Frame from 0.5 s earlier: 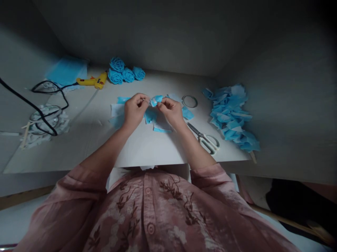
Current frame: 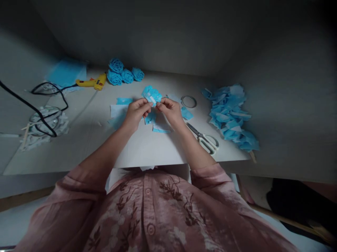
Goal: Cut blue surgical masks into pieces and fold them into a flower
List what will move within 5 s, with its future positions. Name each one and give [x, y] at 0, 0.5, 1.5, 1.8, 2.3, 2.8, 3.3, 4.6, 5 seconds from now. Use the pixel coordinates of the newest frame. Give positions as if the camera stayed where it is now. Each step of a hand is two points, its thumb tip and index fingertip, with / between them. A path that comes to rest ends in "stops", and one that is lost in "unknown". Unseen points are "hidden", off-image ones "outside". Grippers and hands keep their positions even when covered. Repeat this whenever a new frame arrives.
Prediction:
folded blue mask piece: [152, 96] [148, 94] [148, 93] [148, 92] [149, 96] [158, 100] [157, 104] [157, 100] [157, 100]
right hand: [155, 102]/[158, 108] [156, 104]/[153, 106] [155, 100]/[157, 104] [155, 102]/[153, 102] [169, 92]/[165, 93] [160, 101]/[159, 92] [157, 106]/[156, 102] [152, 103]/[153, 92] [152, 104]/[153, 92]

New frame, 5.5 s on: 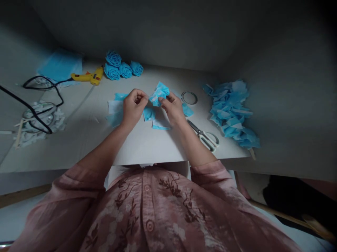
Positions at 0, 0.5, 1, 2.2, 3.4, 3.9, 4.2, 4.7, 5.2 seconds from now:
folded blue mask piece: [159, 94] [157, 98] [158, 100] [156, 96] [156, 97] [157, 96] [155, 98] [154, 100] [151, 97]
left hand: [147, 97]/[146, 98] [152, 103]/[150, 105] [151, 102]/[151, 106] [149, 102]/[147, 104] [150, 102]/[150, 103] [148, 100]/[150, 102] [147, 95]/[148, 97] [149, 100]/[147, 106] [147, 101]/[145, 103]
right hand: [157, 96]/[158, 96] [153, 101]/[155, 100] [157, 102]/[155, 90] [156, 100]/[157, 84] [151, 100]/[157, 83] [150, 100]/[156, 82] [150, 99]/[156, 83] [152, 100]/[155, 84] [157, 95]/[159, 83]

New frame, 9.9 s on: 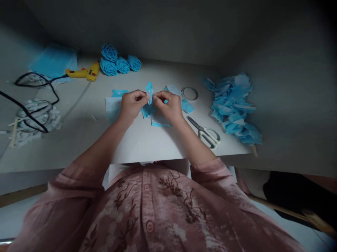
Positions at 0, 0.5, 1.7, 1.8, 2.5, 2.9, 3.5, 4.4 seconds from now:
folded blue mask piece: [150, 92] [148, 90] [150, 92] [149, 92] [149, 92] [148, 90] [152, 93] [157, 95]
right hand: [154, 97]/[152, 101] [156, 94]/[153, 98] [153, 97]/[150, 100] [153, 97]/[150, 100] [155, 97]/[153, 100] [155, 94]/[153, 98] [152, 96]/[153, 79] [152, 95]/[153, 80]

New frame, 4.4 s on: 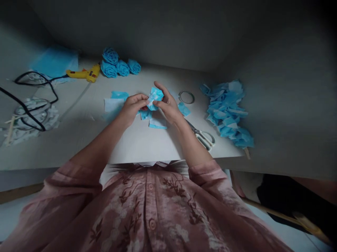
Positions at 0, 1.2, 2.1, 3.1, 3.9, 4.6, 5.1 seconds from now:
folded blue mask piece: [155, 98] [154, 95] [147, 96] [146, 96] [147, 93] [157, 94] [154, 96]
right hand: [150, 97]/[151, 83] [154, 93]/[156, 83] [152, 98]/[150, 100] [152, 101]/[149, 104] [159, 90]/[157, 84] [154, 96]/[158, 80] [154, 99]/[153, 85]

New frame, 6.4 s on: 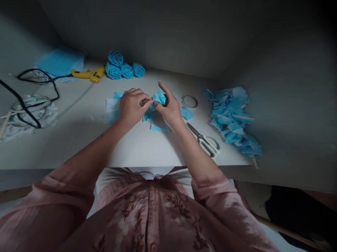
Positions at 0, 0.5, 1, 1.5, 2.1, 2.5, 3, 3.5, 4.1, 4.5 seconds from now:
left hand: [150, 102]/[151, 104] [149, 102]/[151, 104] [148, 102]/[150, 105] [149, 101]/[151, 104] [149, 100]/[150, 105] [150, 101]/[150, 106] [149, 100]/[149, 104] [148, 102]/[150, 104] [144, 92]/[146, 97] [151, 100]/[146, 104]

